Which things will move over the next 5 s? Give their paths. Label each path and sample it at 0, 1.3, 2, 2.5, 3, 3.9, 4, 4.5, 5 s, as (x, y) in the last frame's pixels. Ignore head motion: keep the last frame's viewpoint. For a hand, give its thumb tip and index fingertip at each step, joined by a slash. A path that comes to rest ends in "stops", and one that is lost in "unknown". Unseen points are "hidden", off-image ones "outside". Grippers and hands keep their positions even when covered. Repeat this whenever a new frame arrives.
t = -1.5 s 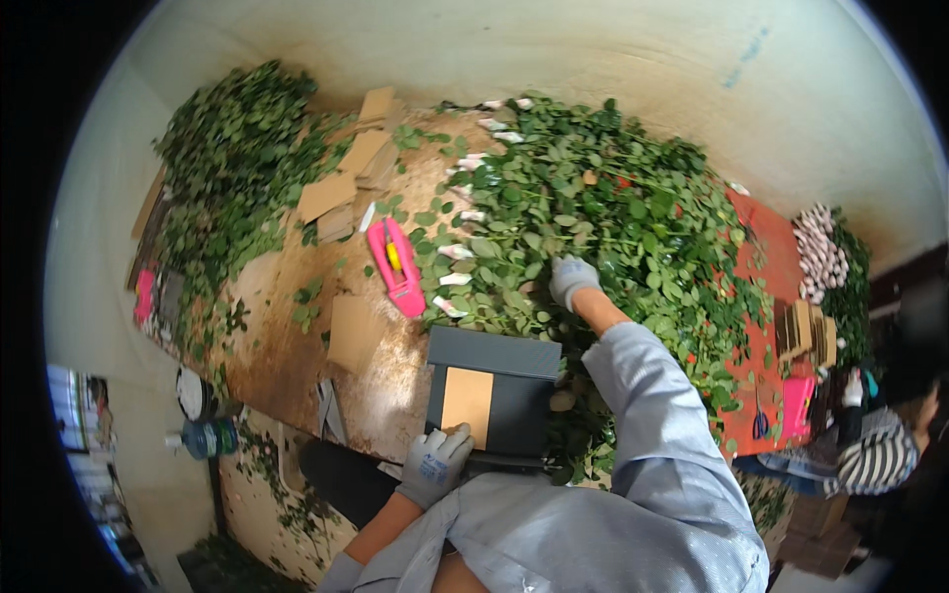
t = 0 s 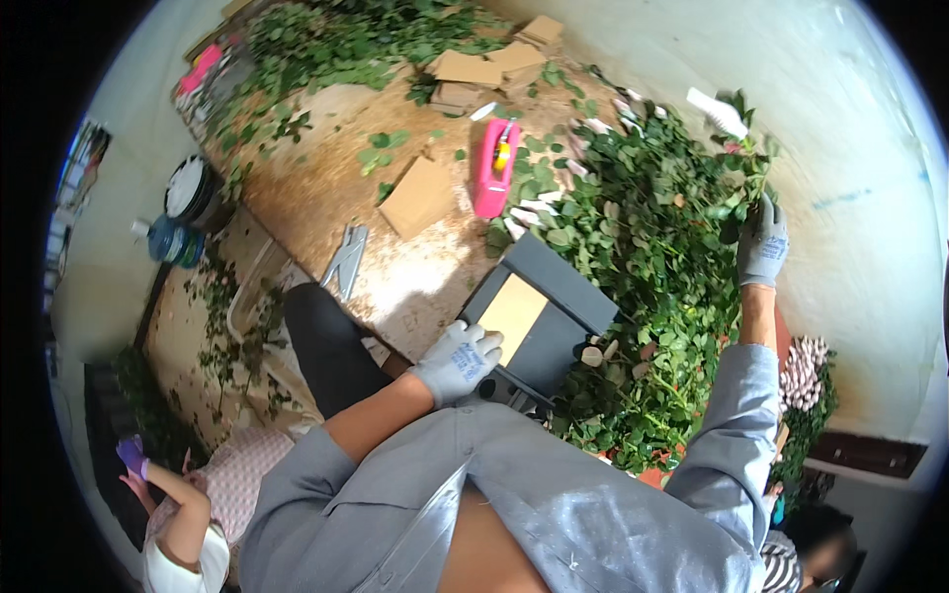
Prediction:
long-stemmed pink rose: (753, 185) (762, 169) (567, 366) (580, 359) (538, 390) (526, 376) (534, 373) (522, 389) (511, 398)
white mesh bud sleeve: (718, 111) (763, 65) (481, 310) (496, 303) (447, 331) (388, 279) (390, 291) stops
left hand: (484, 364)/(493, 352) (500, 358)/(496, 353) (474, 366)/(491, 353) (470, 368)/(489, 354) (464, 352)/(479, 342) (420, 335)/(433, 317) (452, 368)/(464, 349) (463, 367)/(475, 358) (452, 365)/(456, 358)
right hand: (753, 221)/(761, 189) (759, 211)/(757, 192) (587, 386)/(587, 369) (537, 342)/(541, 333) (487, 350)/(487, 333) (498, 361)/(489, 346) (497, 361)/(489, 348) (547, 270)/(545, 260) (608, 247)/(608, 239)

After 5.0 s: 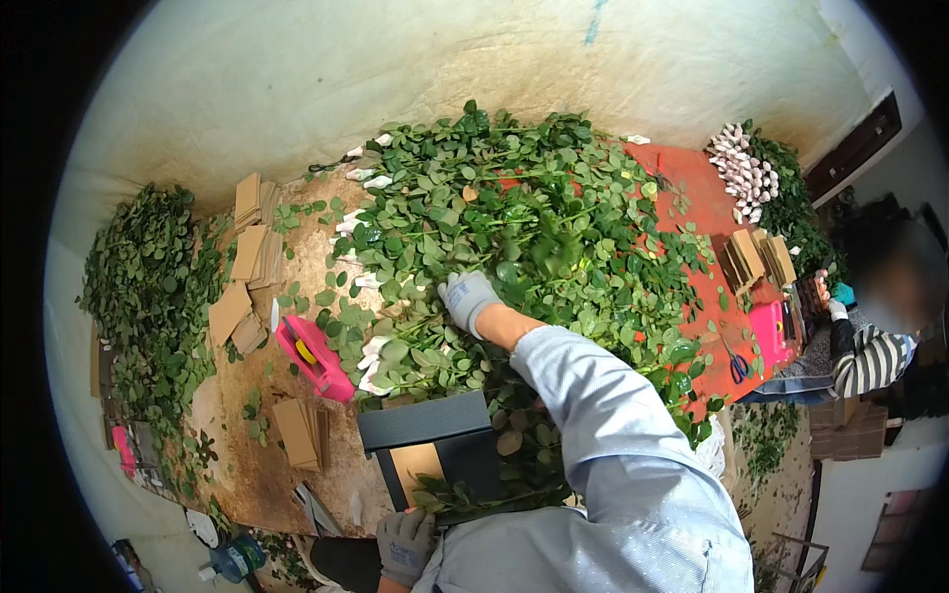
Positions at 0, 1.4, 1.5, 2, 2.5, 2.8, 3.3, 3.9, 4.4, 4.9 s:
long-stemmed pink rose: (497, 504) (490, 498) (486, 496) (472, 504) (465, 501) (465, 501) (475, 503) (487, 505) stops
long-stemmed pink rose: (460, 289) (498, 461) (487, 466) (483, 468) (488, 471) (487, 471) (483, 478) (491, 485) stops
white mesh bud sleeve: (366, 280) (417, 479) (414, 483) (420, 483) (422, 488) (404, 487) hidden hidden hidden hidden
rose with white bud sleeve: hidden hidden hidden hidden hidden hidden (441, 348) (459, 336) (472, 356) (463, 371)
left hand: (430, 525)/(427, 519) (441, 522)/(437, 510) (441, 523)/(437, 513) (440, 519)/(437, 506) (407, 496)/(402, 491) (367, 496)/(366, 486) (428, 526)/(431, 506) stops
right hand: (455, 305)/(451, 294) (519, 460)/(512, 448) (516, 463)/(502, 446) (447, 476)/(434, 466) (448, 479)/(435, 467) (448, 478)/(433, 467) (440, 488)/(425, 477) (453, 339)/(450, 330) (494, 355)/(491, 343) (485, 257)/(485, 252)

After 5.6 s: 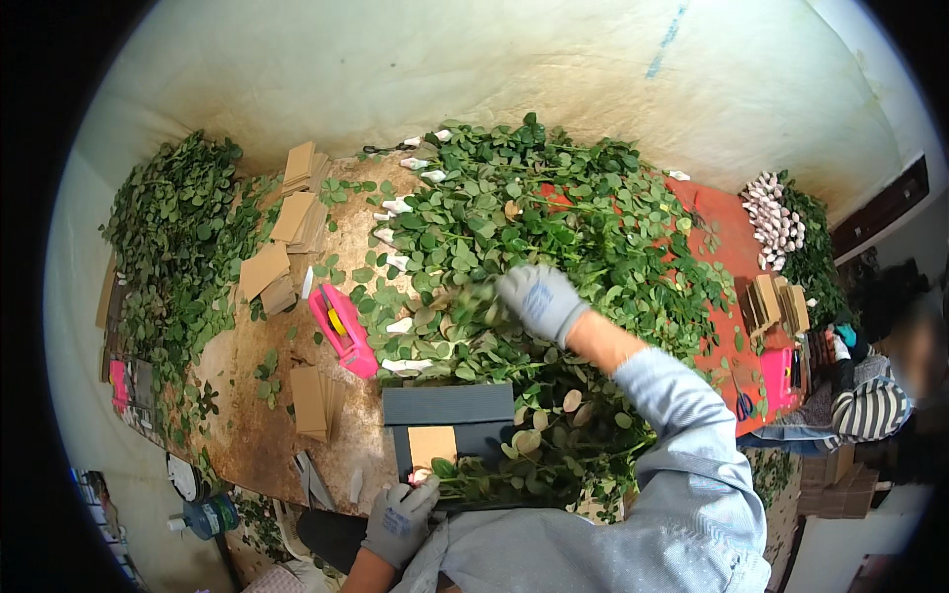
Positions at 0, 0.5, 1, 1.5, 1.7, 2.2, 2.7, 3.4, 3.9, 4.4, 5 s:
leafy rose stem: (526, 294) (622, 259) (492, 203) (722, 498) hidden hidden hidden hidden hidden hidden hidden
bunch of sleeved roses: hidden hidden hidden hidden hidden (521, 220) (495, 200) (482, 243) (453, 275) stops
bunch of sleeved roses: hidden hidden hidden hidden hidden hidden hidden (500, 165) (496, 168) (488, 254) (467, 230)
bunch of sleeved roses: hidden hidden hidden hidden hidden (510, 132) (510, 132) (510, 132) (510, 132) (510, 132) (477, 150)
left hand: (426, 510)/(436, 498) (429, 506)/(438, 492) (428, 506)/(434, 489) (426, 504)/(434, 490) (424, 506)/(434, 491) (430, 507)/(436, 490) (427, 528)/(437, 508) (411, 522)/(420, 496) (404, 535)/(411, 507) (404, 520)/(412, 491) (409, 539)/(413, 507)
right hand: (518, 295)/(515, 288) (602, 248)/(598, 236) (496, 201)/(489, 191) (724, 468)/(731, 463) (675, 539)/(677, 536) (677, 231)/(685, 215) (475, 182)/(499, 164) (466, 221)/(478, 211) (482, 173)/(496, 149) (499, 255)/(496, 246) (459, 177)/(465, 137)

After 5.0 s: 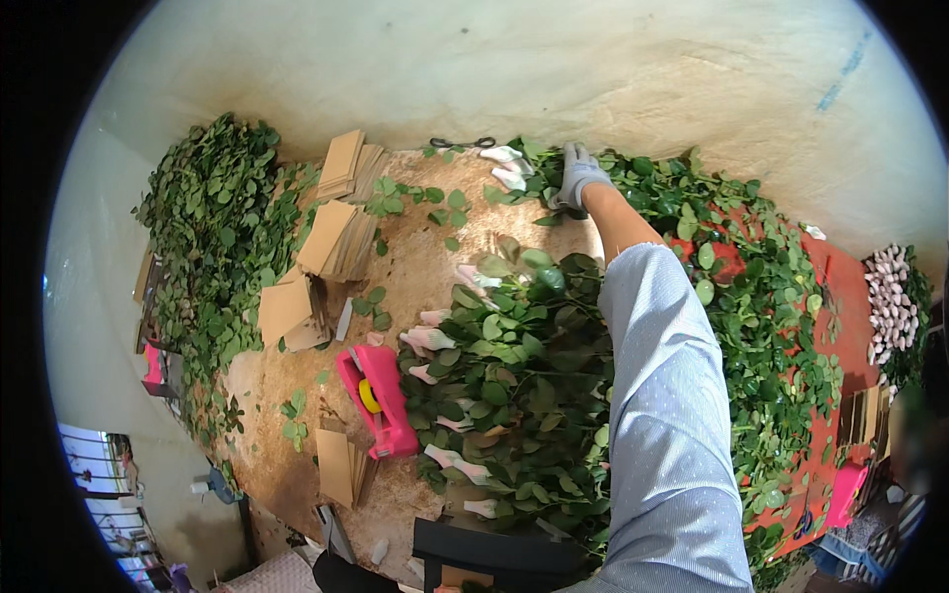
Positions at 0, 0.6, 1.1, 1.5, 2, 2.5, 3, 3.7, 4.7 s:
long-stemmed pink rose: hidden (531, 586) (542, 587) (545, 579) (548, 584) (524, 583) (516, 583) (504, 582) (521, 590)
long-stemmed pink rose: hidden hidden (672, 342) (771, 291) (917, 449) (557, 571) (531, 580) (541, 569) (530, 586)
white mesh bud sleeve: hidden hidden (533, 328) (661, 151) (775, 256) (470, 525) (465, 526) (475, 538) (402, 529)
bunch of sleeved roses: (590, 178) (616, 231) (631, 487) hidden hidden hidden hidden hidden hidden
left hand: outside/(437, 583) outside/(455, 591) outside/(469, 592) outside/(470, 585) outside/(466, 588) outside/(470, 586) outside/(468, 591) (433, 558)/(437, 550) outside/(459, 587)
right hand: (556, 196)/(568, 140) (600, 210)/(600, 207) (645, 329)/(620, 282) (741, 318)/(744, 278) (885, 426)/(904, 375) (546, 578)/(541, 565) (483, 572)/(477, 552) (494, 556)/(485, 540) (487, 564)/(479, 545)

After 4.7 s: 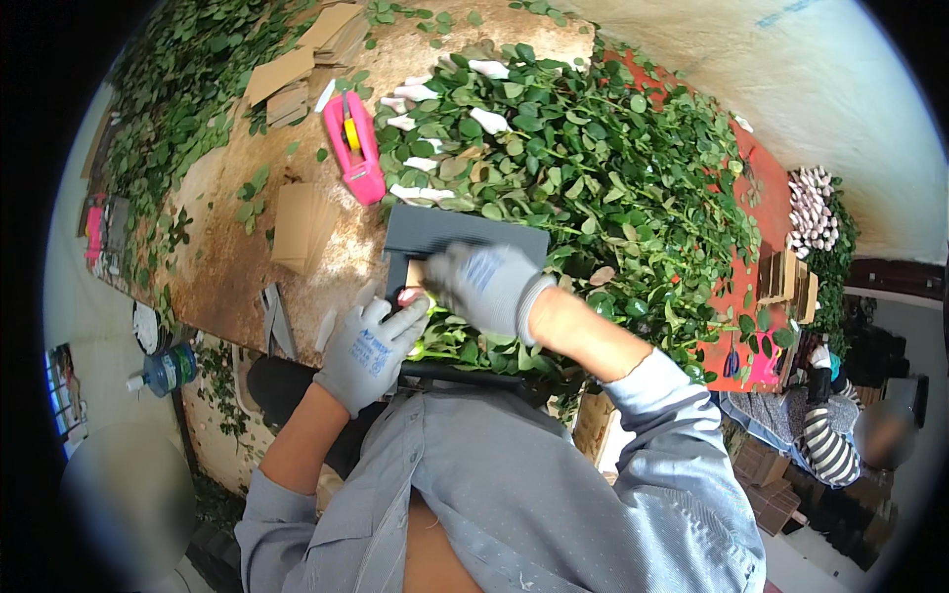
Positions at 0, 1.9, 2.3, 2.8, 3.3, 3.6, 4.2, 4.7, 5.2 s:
long-stemmed pink rose: (474, 363) (489, 355) (484, 356) (476, 354) (456, 351) (468, 354) stops
long-stemmed pink rose: (482, 344) (500, 331) (495, 334) (482, 332) (474, 334) (469, 336) (462, 330) (462, 330) (468, 335)
long-stemmed pink rose: (497, 319) (510, 304) (505, 308) (491, 307) (485, 306) (482, 306) stops
long-stemmed pink rose: hidden (689, 126) (808, 145) (525, 285) (499, 295) (505, 282) stops
white mesh bud sleeve: (489, 120) (592, 69) (701, 63) (420, 271) (410, 270) (425, 266) (428, 270) (347, 262) (369, 278)
left hand: (408, 345)/(421, 327) (412, 348)/(423, 322) (412, 344)/(425, 317) (418, 343)/(429, 319) (415, 347)/(423, 327) (416, 346)/(430, 320) (395, 279)/(397, 269) (326, 287)/(325, 283) (423, 355)/(431, 322)
right hand: (454, 284)/(446, 263) (665, 131)/(670, 120) (795, 142)/(794, 134) (526, 288)/(528, 279) (442, 296)/(441, 278) (458, 278)/(456, 267) (453, 278)/(452, 265) (447, 277)/(447, 263) (457, 275)/(453, 262)

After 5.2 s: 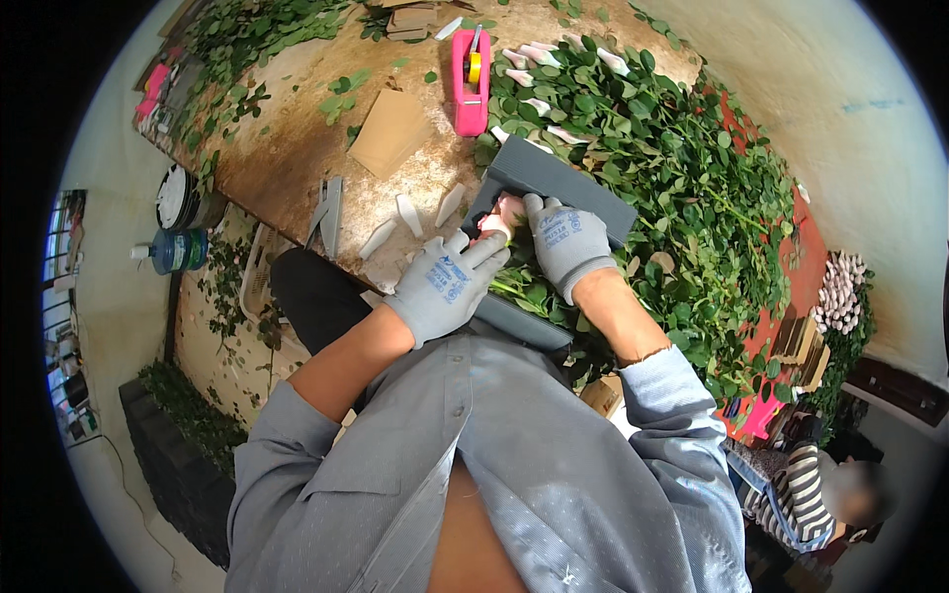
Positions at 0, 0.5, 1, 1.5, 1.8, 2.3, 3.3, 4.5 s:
long-stemmed pink rose: (526, 299) (535, 300) (530, 302) (545, 306) (544, 308) (543, 306) (540, 308) (533, 301)
long-stemmed pink rose: (531, 282) (536, 281) (549, 285) (562, 288) (560, 289) (559, 285) (558, 283) (546, 279)
long-stemmed pink rose: (546, 255) (554, 263) (562, 271) (570, 279) (566, 277) (569, 273) (572, 266) (557, 261)
long-stemmed pink rose: (578, 237) (578, 242) (574, 256) (582, 268) (583, 268) (585, 264) (589, 261) (573, 258)
long-stemmed pink rose: hidden hidden hidden (685, 129) (678, 135) (687, 143) (768, 133) (620, 258)
left hand: (482, 286)/(502, 256) (493, 273)/(510, 246) (487, 271)/(508, 243) (485, 267)/(512, 238) (483, 267)/(511, 238) (487, 266)/(511, 237) stops
right hand: (538, 223)/(538, 210) (530, 229)/(525, 209) (527, 234)/(520, 213) (674, 107)/(683, 101) (655, 136)/(661, 130) (675, 142)/(676, 139) (752, 169)/(768, 147) (645, 278)/(647, 272)

